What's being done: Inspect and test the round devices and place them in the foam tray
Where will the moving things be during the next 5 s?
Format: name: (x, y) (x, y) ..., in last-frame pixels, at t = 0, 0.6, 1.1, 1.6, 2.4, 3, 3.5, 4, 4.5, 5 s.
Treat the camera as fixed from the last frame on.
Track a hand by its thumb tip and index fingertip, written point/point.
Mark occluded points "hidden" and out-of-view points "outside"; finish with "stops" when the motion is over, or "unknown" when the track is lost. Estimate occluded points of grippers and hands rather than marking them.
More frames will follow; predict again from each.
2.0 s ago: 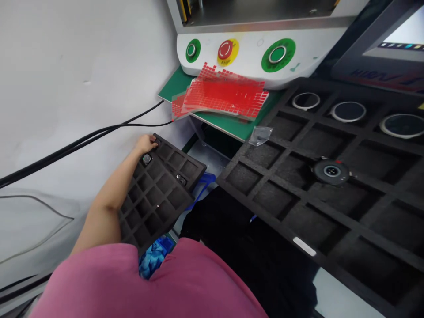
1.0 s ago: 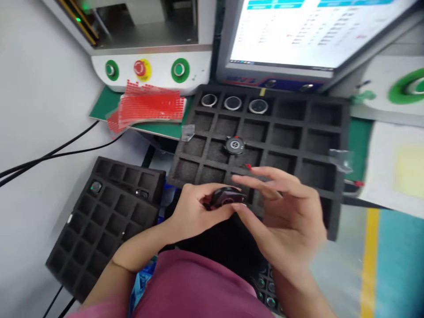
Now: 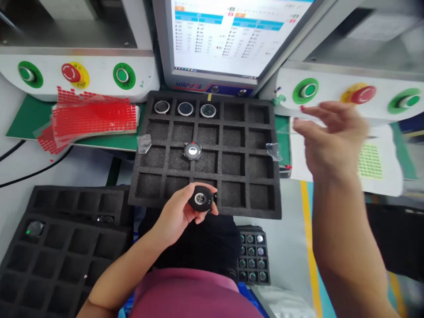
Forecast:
round black smartwatch body: (201, 199) (201, 193) (205, 236) (198, 239) (198, 238) (206, 224) (206, 220) (208, 218) (201, 218) (195, 209)
small red sticker: hidden hidden (228, 218) (223, 220) (227, 212) (211, 237) (211, 234) (211, 232) (202, 223) (194, 214)
left hand: (200, 182)/(216, 194) (203, 180)/(215, 186) (210, 243)/(234, 227) (205, 255)/(227, 229) (208, 252)/(227, 227) (213, 252)/(222, 198) (211, 247)/(220, 195) (214, 246)/(223, 195) (204, 243)/(214, 194) (188, 231)/(209, 190)
right hand: (289, 127)/(322, 114) (295, 110)/(321, 103) (225, 213)/(248, 192) (216, 214)/(251, 190) (222, 209)/(225, 213) (207, 232)/(211, 243) (201, 232)/(212, 247) (203, 229)/(214, 246) (197, 228)/(216, 242) (206, 227)/(211, 226)

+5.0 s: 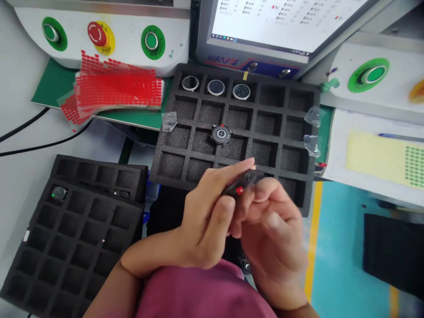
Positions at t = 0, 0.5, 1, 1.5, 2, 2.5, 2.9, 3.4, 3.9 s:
round black smartwatch body: (241, 185) (240, 197) (254, 214) (248, 212) (243, 202) (235, 185) (246, 190) (267, 197) (326, 144)
small red sticker: (240, 190) (251, 190) (269, 213) (257, 201) (247, 191) (239, 182) (241, 186) hidden hidden
left hand: (238, 205)/(260, 165) (248, 204)/(256, 194) (250, 218)/(263, 201) (246, 214)/(261, 197) (243, 205)/(261, 189) (231, 192)/(239, 180) (245, 199)/(250, 182) (270, 199)/(263, 163) (222, 143)/(232, 124)
right hand: (258, 204)/(258, 205) (252, 193)/(238, 187) (259, 211)/(257, 209) (260, 209)/(259, 212) (256, 199)/(251, 206) (236, 184)/(231, 180) (251, 207)/(250, 175) (237, 212)/(261, 169) (278, 169)/(295, 144)

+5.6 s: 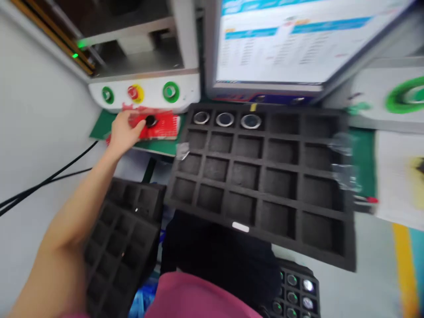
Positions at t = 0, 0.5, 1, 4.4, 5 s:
yellow sheet of green dot stickers: outside outside outside outside (301, 226)
left hand: (143, 122)/(140, 115) (91, 228)/(96, 224) (104, 213)/(97, 201) (135, 182)/(140, 178) (265, 298)/(278, 219)

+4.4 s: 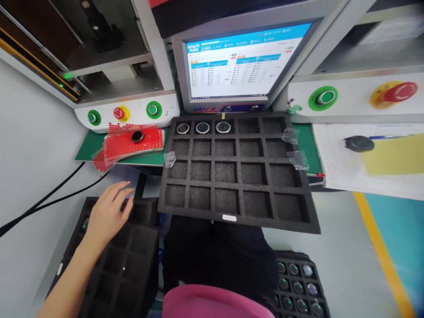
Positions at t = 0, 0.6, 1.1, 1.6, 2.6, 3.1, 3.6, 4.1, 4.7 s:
yellow sheet of green dot stickers: (396, 156) (283, 212) (237, 204) (232, 190) (225, 218) (205, 188) (207, 192) (206, 208) (208, 205)
left hand: (129, 196)/(134, 191) (242, 246)/(247, 193) (240, 209)/(220, 226) (223, 201)/(219, 217) (190, 212)/(177, 213) (180, 185)/(186, 188) (186, 191)/(177, 203) (186, 203)/(176, 211) (186, 201)/(175, 208)

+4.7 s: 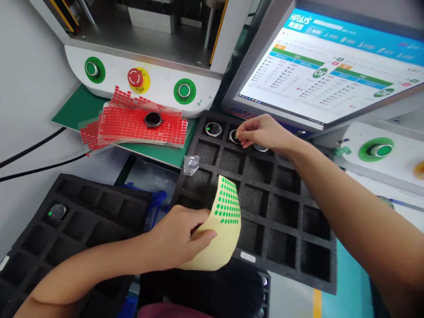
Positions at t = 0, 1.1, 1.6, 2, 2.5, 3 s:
yellow sheet of green dot stickers: (217, 225) (220, 237) (223, 223) (225, 212) (246, 239) (246, 212)
round silver-rimmed smartwatch body: (235, 136) (236, 133) (237, 134) (247, 142) stops
left hand: (213, 233)/(196, 239) (214, 240)/(212, 248) (215, 228)/(218, 234) (222, 222)/(224, 216) (242, 233)/(231, 244) (238, 225)/(242, 226)
right hand: (236, 139)/(239, 141) (241, 141)/(229, 133) (234, 140)/(240, 132) (250, 185)/(246, 185) (252, 221)/(256, 228) (281, 163)/(280, 172)

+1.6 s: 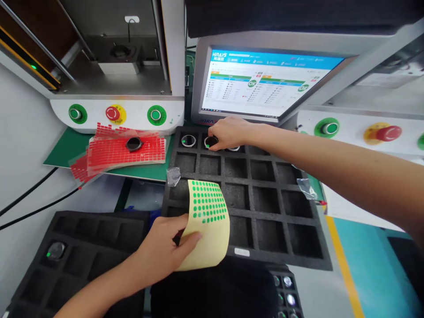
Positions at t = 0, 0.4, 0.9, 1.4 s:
yellow sheet of green dot stickers: (205, 224) (202, 214) (217, 232) (217, 209)
round silver-rimmed smartwatch body: (211, 142) (205, 151) stops
left hand: (198, 230)/(204, 236) (199, 223)/(203, 217) (213, 228)/(210, 241) (211, 222)/(218, 223)
right hand: (210, 148)/(214, 139) (207, 186)/(207, 186) (218, 215)/(221, 221) (236, 161)/(236, 169)

